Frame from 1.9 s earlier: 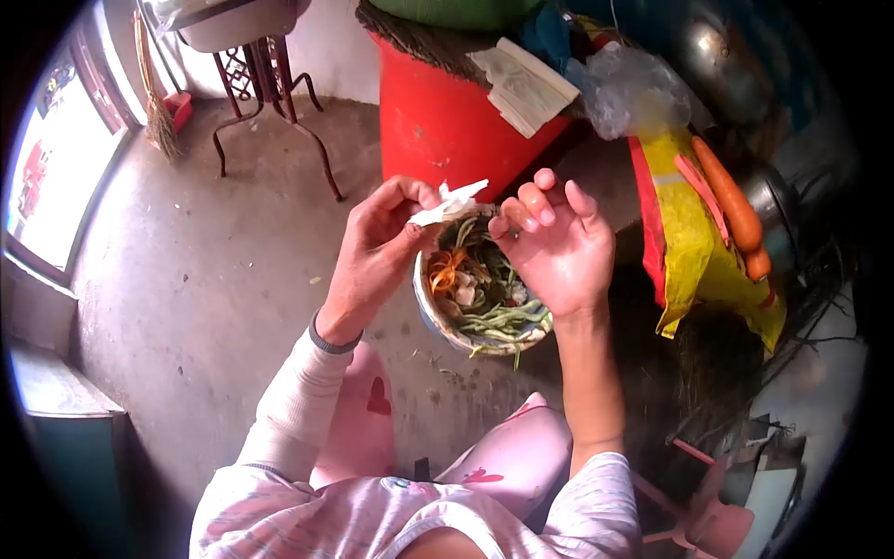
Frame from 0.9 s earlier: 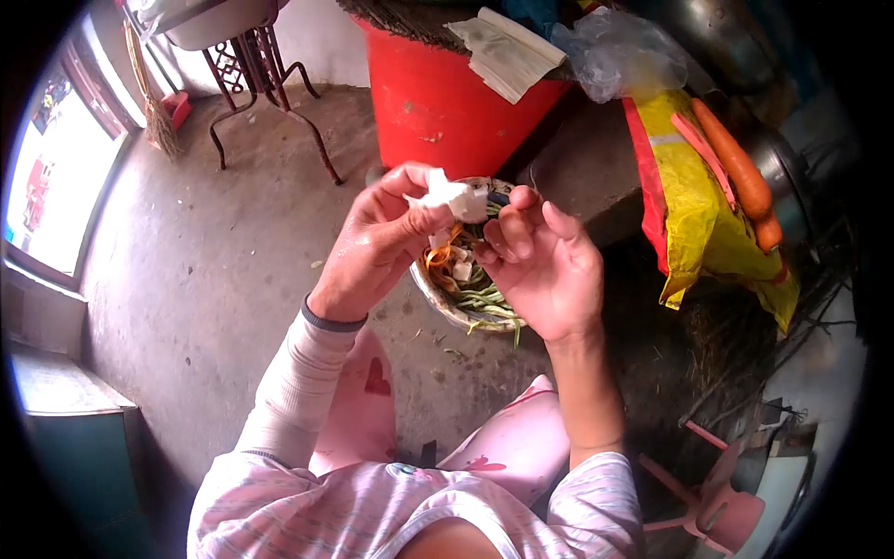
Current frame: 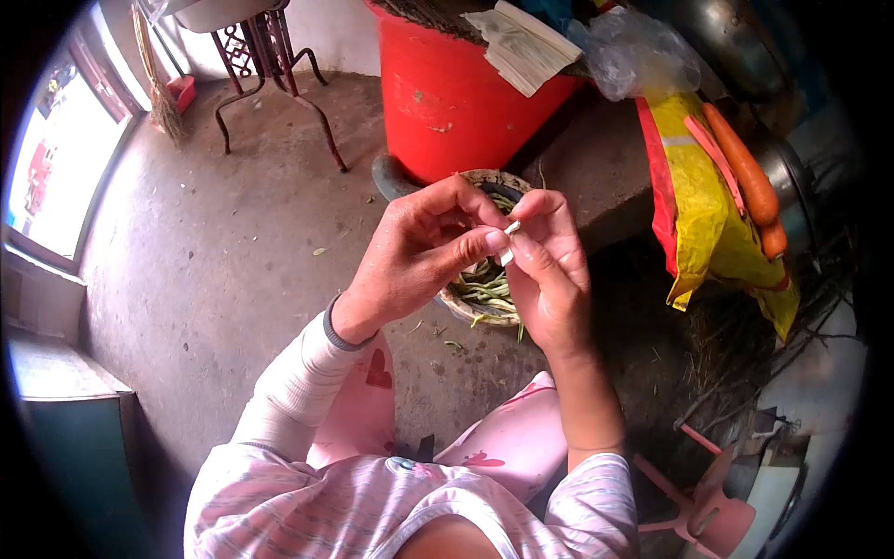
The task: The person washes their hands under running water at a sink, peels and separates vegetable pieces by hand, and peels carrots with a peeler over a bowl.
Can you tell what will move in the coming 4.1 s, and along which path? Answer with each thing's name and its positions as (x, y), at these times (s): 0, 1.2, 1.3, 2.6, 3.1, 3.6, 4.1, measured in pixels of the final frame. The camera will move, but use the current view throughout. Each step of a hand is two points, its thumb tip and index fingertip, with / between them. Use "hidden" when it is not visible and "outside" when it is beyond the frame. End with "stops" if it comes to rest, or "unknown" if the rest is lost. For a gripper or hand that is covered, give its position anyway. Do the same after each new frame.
small white tissue: (508, 242) (530, 229) (528, 226) hidden hidden hidden hidden
flattened roll of tissue paper: (525, 45) (525, 45) (525, 45) (525, 45) (521, 44) (501, 137) (520, 156)
left hand: (498, 243)/(495, 221) (498, 249)/(526, 238) (490, 248)/(526, 238) (472, 197)/(472, 167) (453, 80)/(432, 43) (505, 136)/(513, 111) (491, 232)/(470, 226)
right hand: (522, 233)/(522, 203) (561, 227)/(551, 200) (549, 222)/(547, 193) (569, 130)/(567, 113) (540, 27)/(550, 26) (534, 129)/(525, 114) (562, 145)/(546, 166)

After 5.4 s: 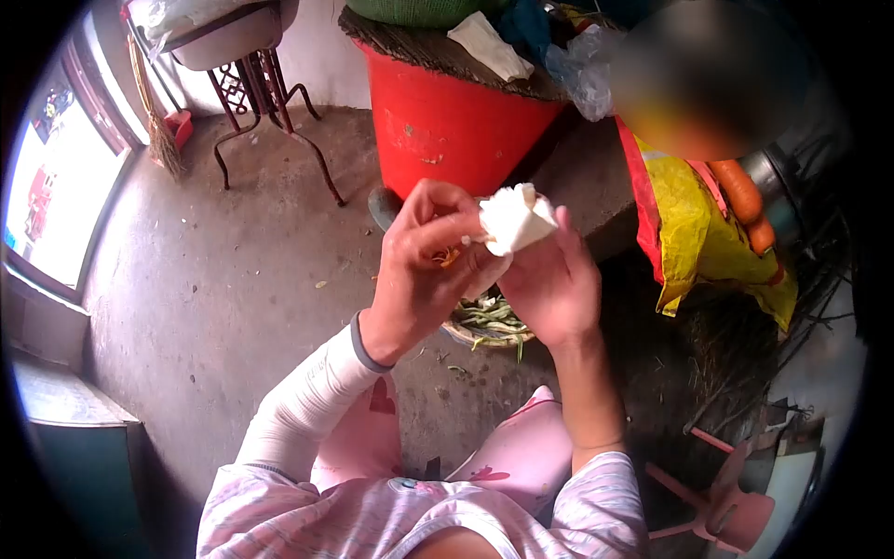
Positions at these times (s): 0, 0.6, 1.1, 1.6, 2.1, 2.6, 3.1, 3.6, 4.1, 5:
crumpled cream tissue sheet: (513, 226) (522, 255) (449, 207) (495, 253) (498, 257) (468, 228) (452, 207) (437, 198) (435, 191) hidden
left hand: (495, 250)/(491, 226) (517, 281)/(511, 240) (423, 195)/(439, 177) (490, 254)/(496, 232) (503, 264)/(489, 242) (445, 218)/(462, 198) (433, 201)/(454, 177) (421, 191)/(433, 167) (414, 176)/(429, 158) (481, 32)/(498, 11)
right hand: (569, 206)/(523, 193) (527, 259)/(537, 227) (604, 210)/(571, 199) (561, 230)/(526, 212) (545, 238)/(503, 219) (579, 211)/(550, 203) (491, 279)/(508, 193) (463, 306)/(498, 224) (474, 307)/(500, 232) (773, 274)/(793, 255)

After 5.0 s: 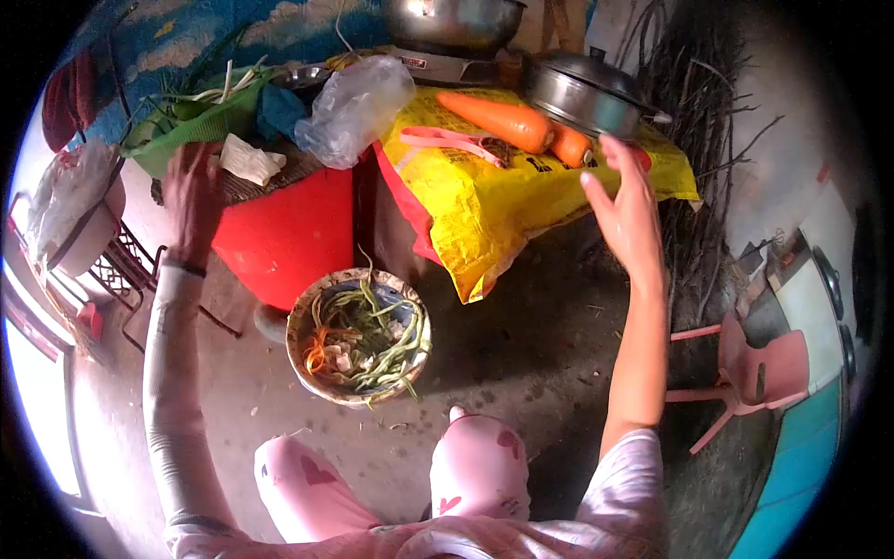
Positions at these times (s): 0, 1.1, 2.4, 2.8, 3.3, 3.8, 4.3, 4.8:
large orange carrot: (500, 120) (407, 311) (409, 342) (390, 369) (401, 368) (411, 366) (403, 365) (401, 368)
pink vegetable peeler: (450, 141) (247, 290) (253, 323) (318, 353) (318, 323) (333, 338) (315, 320) (308, 318)
left hand: (216, 166)/(219, 141) (246, 294)/(272, 282) (254, 335)/(271, 322) (303, 365)/(303, 336) (306, 331)/(313, 308) (326, 345)/(336, 322) (304, 328)/(308, 303) (296, 326)/(301, 300)
right hand: (587, 178)/(605, 141) (457, 357)/(462, 289) (407, 285)/(347, 296) (368, 313)/(341, 329) (370, 323)/(352, 346) (384, 315)/(365, 331) (382, 313)/(360, 332) (378, 314)/(357, 340)

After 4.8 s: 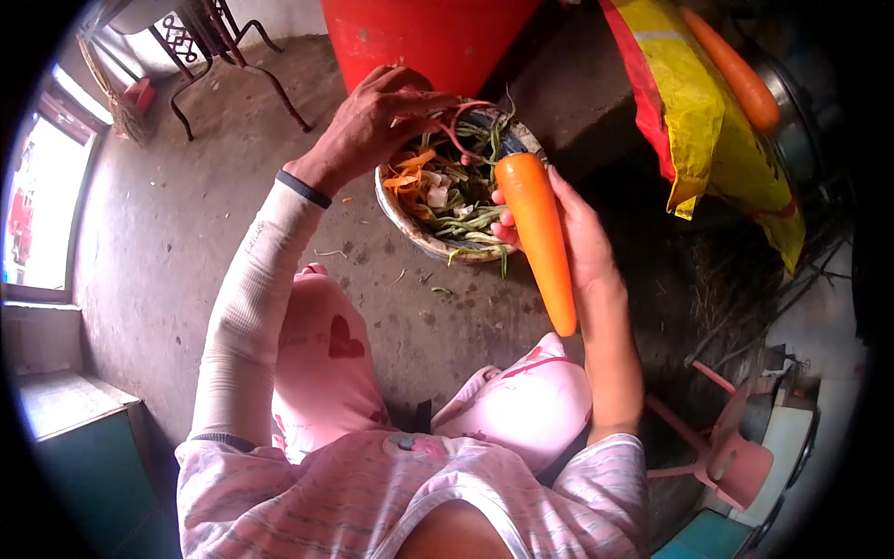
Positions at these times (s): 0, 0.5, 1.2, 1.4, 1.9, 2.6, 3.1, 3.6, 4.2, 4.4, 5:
large orange carrot: (539, 239) (543, 242) (542, 242) (539, 250) (548, 251) (594, 243) (550, 247) (553, 244) (552, 249) (558, 245) (558, 242)
pink vegetable peeler: (453, 123) (438, 113) (467, 128) (502, 183) (503, 184) (449, 112) (504, 184) (445, 118) (487, 139) (465, 119) (484, 137)
left hand: (430, 127)/(457, 98) (424, 118)/(445, 91) (440, 132)/(468, 99) (468, 166)/(509, 145) (473, 166)/(510, 146) (426, 115)/(446, 82) (479, 175)/(519, 147) (427, 123)/(454, 97) (457, 134)/(484, 110) (446, 122)/(468, 91) (460, 137)/(490, 112)
right hand: (557, 164)/(507, 180) (561, 163)/(507, 173) (566, 164)/(512, 172) (559, 169)/(508, 175) (565, 166)/(516, 173) (623, 174)/(554, 173) (570, 166)/(520, 163) (571, 165)/(512, 177) (573, 168)/(515, 180) (574, 164)/(517, 174) (574, 160)/(517, 171)

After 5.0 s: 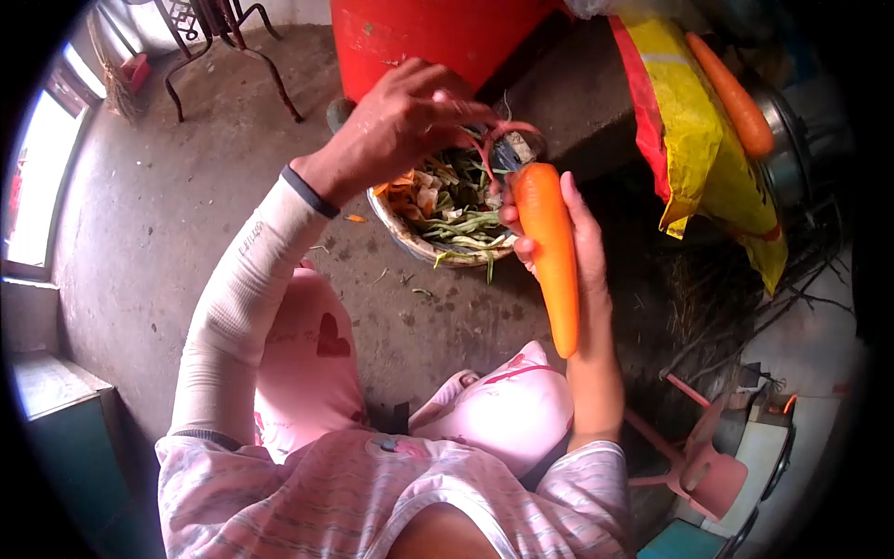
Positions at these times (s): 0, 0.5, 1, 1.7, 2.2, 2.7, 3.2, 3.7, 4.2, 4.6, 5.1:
large orange carrot: (550, 253) (551, 250) (549, 256) (545, 259) (551, 260) (549, 261) (537, 259) (536, 243) (530, 242) (541, 242) (554, 251)
pink vegetable peeler: (487, 143) (472, 128) (444, 112) (483, 132) (451, 114) (447, 117) (471, 134) (482, 158) (477, 154) (489, 163) (477, 148)
left hand: (464, 141)/(497, 118) (446, 130)/(475, 102) (426, 113)/(451, 87) (455, 134)/(490, 104) (430, 115)/(456, 90) (430, 111)/(461, 91) (447, 130)/(482, 108) (457, 162)/(498, 126) (447, 146)/(488, 122) (461, 161)/(505, 129) (450, 145)/(490, 111)
right hand: (572, 173)/(515, 179) (570, 172)/(512, 176) (569, 174)/(506, 180) (567, 178)/(510, 179) (575, 178)/(512, 178) (573, 178)/(502, 184) (571, 187)/(510, 186) (540, 249)/(536, 180) (552, 244)/(536, 178) (571, 246)/(545, 174) (605, 256)/(555, 181)

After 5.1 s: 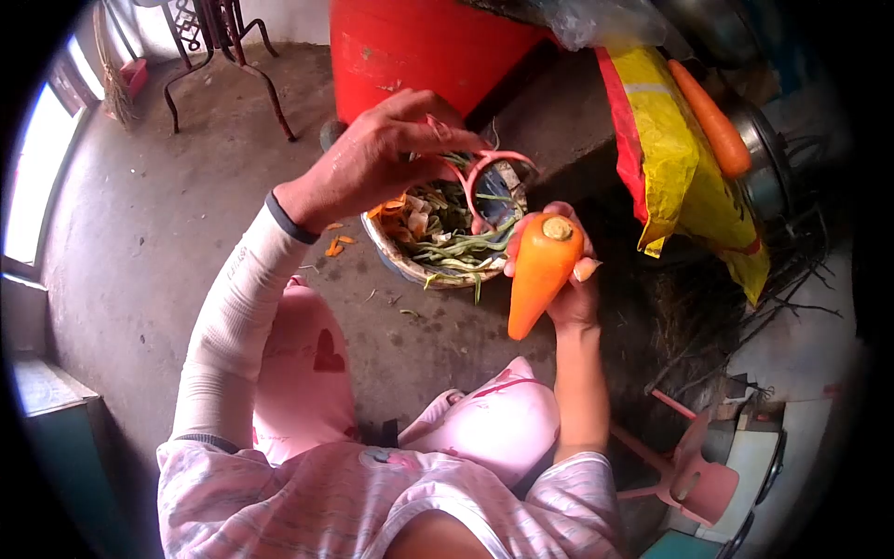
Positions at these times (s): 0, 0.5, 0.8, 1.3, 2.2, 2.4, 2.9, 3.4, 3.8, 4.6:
large orange carrot: (541, 271) (553, 279) (533, 264) (516, 262) (548, 261) (568, 252) (608, 11) outside outside outside
pink vegetable peeler: (472, 177) (450, 165) (460, 156) (421, 106) (424, 130) (448, 140) (408, 101) (368, 99) (354, 91) (412, 122)
left hand: (448, 174)/(485, 144) (433, 162)/(464, 135) (440, 155)/(465, 125) (399, 124)/(410, 94) (397, 136)/(422, 105) (422, 149)/(443, 119) (398, 127)/(405, 90) (354, 122)/(365, 82) (341, 114)/(348, 76) (391, 141)/(408, 107)
right hand: (587, 274)/(542, 207) (610, 264)/(541, 219) (575, 210)/(517, 204) (525, 191)/(486, 200) (608, 234)/(537, 195) (632, 208)/(565, 174) outside outside outside (705, 79)/(726, 85)

